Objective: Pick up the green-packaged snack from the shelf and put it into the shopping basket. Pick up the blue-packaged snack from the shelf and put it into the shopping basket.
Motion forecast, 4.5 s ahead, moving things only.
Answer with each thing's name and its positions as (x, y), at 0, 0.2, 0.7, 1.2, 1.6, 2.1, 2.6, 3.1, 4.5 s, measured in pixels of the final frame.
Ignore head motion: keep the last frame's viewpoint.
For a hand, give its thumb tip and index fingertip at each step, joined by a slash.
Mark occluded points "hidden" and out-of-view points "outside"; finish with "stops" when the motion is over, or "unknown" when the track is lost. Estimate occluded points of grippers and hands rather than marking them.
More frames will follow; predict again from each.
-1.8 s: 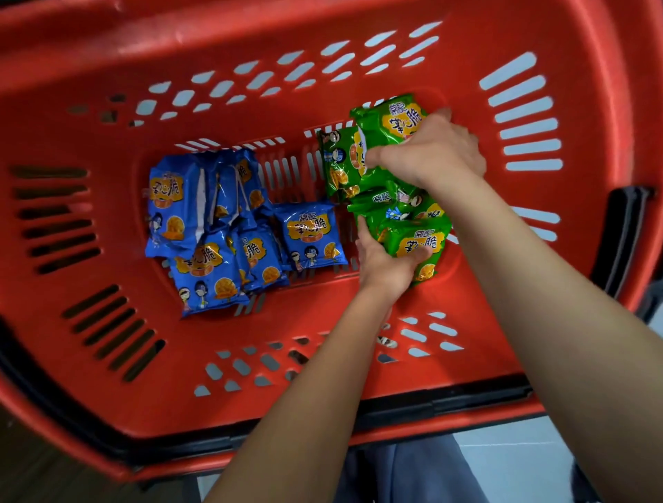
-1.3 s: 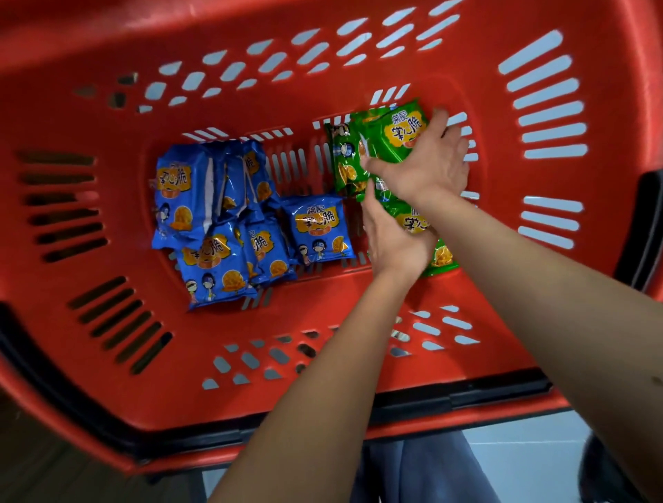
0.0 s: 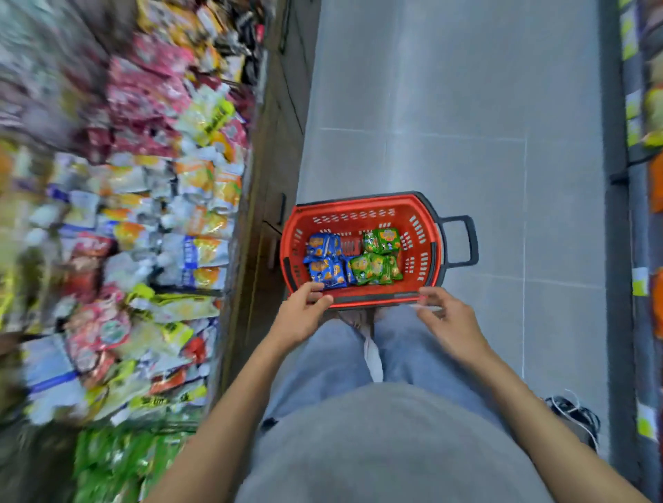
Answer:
left hand: (329, 299)/(326, 289) (319, 326)/(314, 318) outside outside outside outside outside outside outside
right hand: (414, 309)/(414, 293) (415, 322)/(411, 307) (377, 434)/(365, 419) outside outside outside outside outside outside

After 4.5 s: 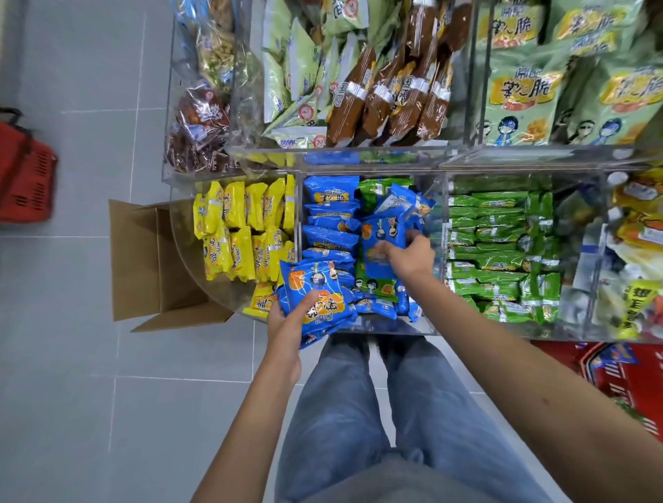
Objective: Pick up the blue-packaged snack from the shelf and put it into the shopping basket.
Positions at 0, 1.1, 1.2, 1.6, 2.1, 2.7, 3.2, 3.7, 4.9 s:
blue snack packet: (314, 294) hidden hidden hidden hidden hidden hidden hidden (635, 361)
blue snack packet: (382, 241) (329, 297) (327, 295) (316, 294) (372, 348) outside outside (660, 400) (653, 380)
blue snack packet: (404, 204) (400, 206) (397, 205) (419, 239) (492, 474) outside outside outside hidden
left hand: (315, 291)/(301, 285) (336, 292)/(321, 284) (325, 288)/(319, 283) (313, 288)/(306, 273) (377, 339)/(383, 326) outside outside outside/(636, 385) (651, 364)/(631, 352)
right hand: (376, 238)/(396, 235) (385, 197)/(421, 208) (381, 198)/(414, 208) (405, 244)/(430, 254) (490, 459)/(501, 487) outside outside outside (658, 383)/(645, 376)

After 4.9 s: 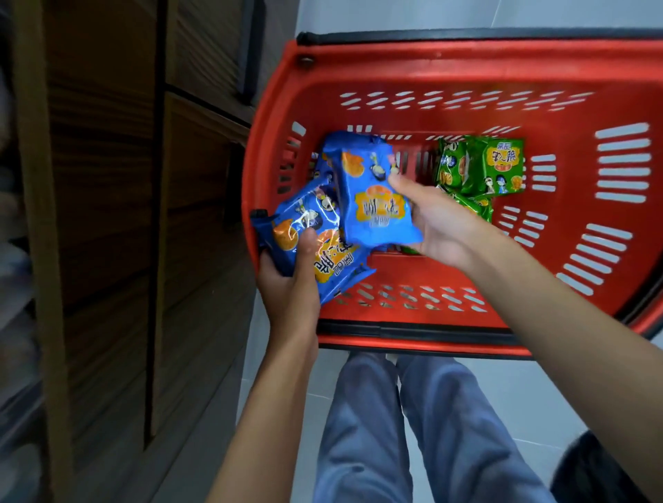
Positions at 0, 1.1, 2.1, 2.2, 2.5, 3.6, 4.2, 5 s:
green snack packet: (471, 207) (471, 207) (471, 207) (471, 207) (462, 219) (469, 230) (495, 227) (528, 249)
green snack packet: (428, 218) (428, 218) (428, 218) (428, 218) (422, 216) hidden (448, 217) (467, 243)
blue snack packet: hidden (302, 268) (340, 251) (347, 248) stops
blue snack packet: (313, 239) (338, 157) (340, 168) stops
left hand: (314, 229)/(300, 225) (277, 239)/(281, 251) (307, 254)/(272, 214) (340, 244)/(324, 208) (430, 224)/(414, 207) (458, 215)/(452, 220) (471, 223)/(453, 212) outside/(568, 404)
right hand: (382, 178)/(366, 192) (342, 146)/(365, 151) (347, 234)/(368, 232) (392, 219)/(405, 221) (438, 223)/(491, 230) (471, 240)/(472, 228) (506, 226)/(510, 230) outside

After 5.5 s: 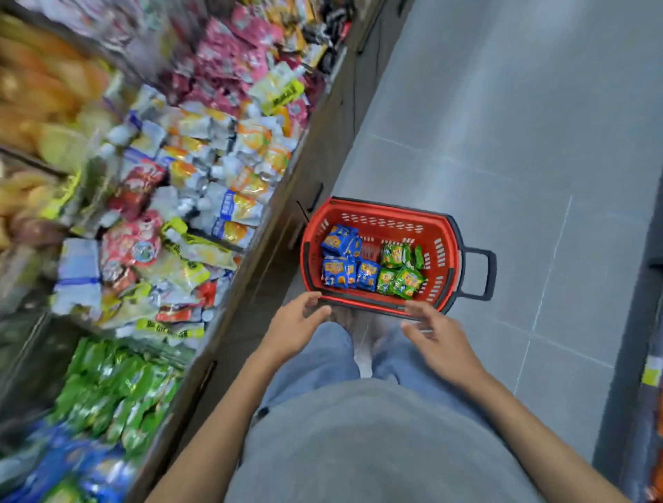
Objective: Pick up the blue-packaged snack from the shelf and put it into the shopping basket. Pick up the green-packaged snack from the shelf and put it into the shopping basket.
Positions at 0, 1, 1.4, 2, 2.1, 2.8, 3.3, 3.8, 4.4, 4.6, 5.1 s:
green snack packet: hidden outside outside outside (72, 500) outside outside outside outside outside outside
left hand: (326, 309)/(322, 296) outside outside outside outside outside outside outside outside outside outside
right hand: (399, 324)/(400, 303) outside outside outside/(33, 492) outside/(54, 473) outside outside outside outside outside outside

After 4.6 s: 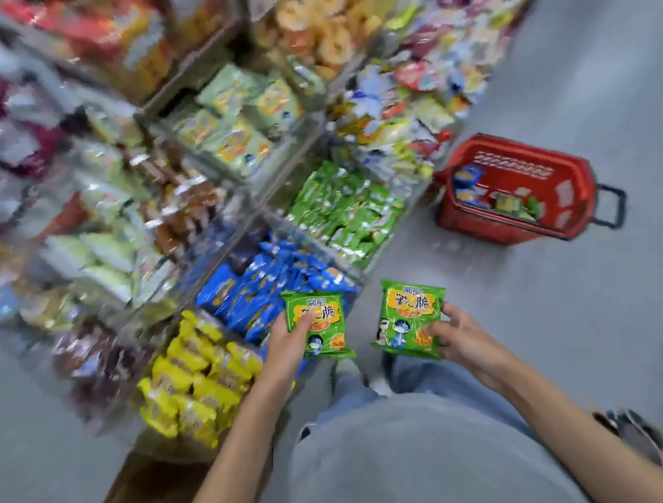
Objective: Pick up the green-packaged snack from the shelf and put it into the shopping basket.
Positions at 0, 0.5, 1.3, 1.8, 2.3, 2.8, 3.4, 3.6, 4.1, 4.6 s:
green snack packet: (317, 324) (502, 279) (573, 160) (512, 199) (500, 210) (522, 206) (520, 203) (520, 199) (520, 194) (520, 194)
green snack packet: (410, 318) (594, 341) (642, 186) (538, 212) (518, 226) (520, 220) (523, 213) stops
left hand: (312, 311)/(313, 307) (526, 264)/(497, 258) (589, 143)/(588, 144) (526, 182)/(502, 189) (511, 195)/(488, 200) (522, 191)/(510, 193) (516, 213)/(504, 221) (517, 214)/(505, 221) (476, 197)/(471, 201) (478, 197)/(472, 205)
right hand: (419, 332)/(412, 311) (602, 356)/(610, 339) (657, 183)/(658, 175) (550, 210)/(547, 210) (530, 221)/(535, 225) (533, 196)/(533, 205) (531, 199)/(535, 205) (533, 198)/(538, 202) (477, 194)/(480, 199) (464, 203)/(469, 208)

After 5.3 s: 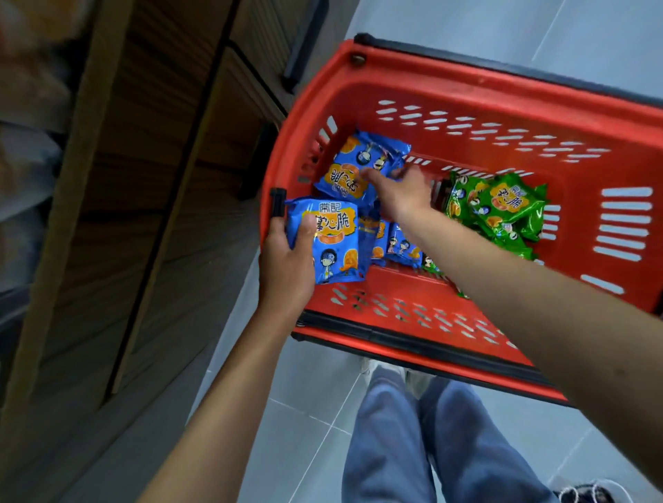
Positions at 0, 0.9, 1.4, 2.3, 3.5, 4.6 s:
blue snack packet: (327, 239) (298, 245) (326, 252) (287, 254) (314, 278) hidden
blue snack packet: (357, 171) (382, 241) (380, 258) (330, 256) hidden (280, 248)
blue snack packet: hidden (370, 170) (370, 170) (365, 166) (374, 289) (329, 254)
left hand: (311, 210)/(314, 222) (270, 208)/(289, 218) (357, 237)/(360, 232) (331, 262)/(322, 237) (334, 272)/(350, 254) (334, 259)/(296, 228)
right hand: (360, 166)/(387, 177) (386, 245)/(377, 218) (385, 201)/(395, 197) (357, 177)/(380, 182) (361, 259)/(376, 217) (365, 169)/(392, 180)

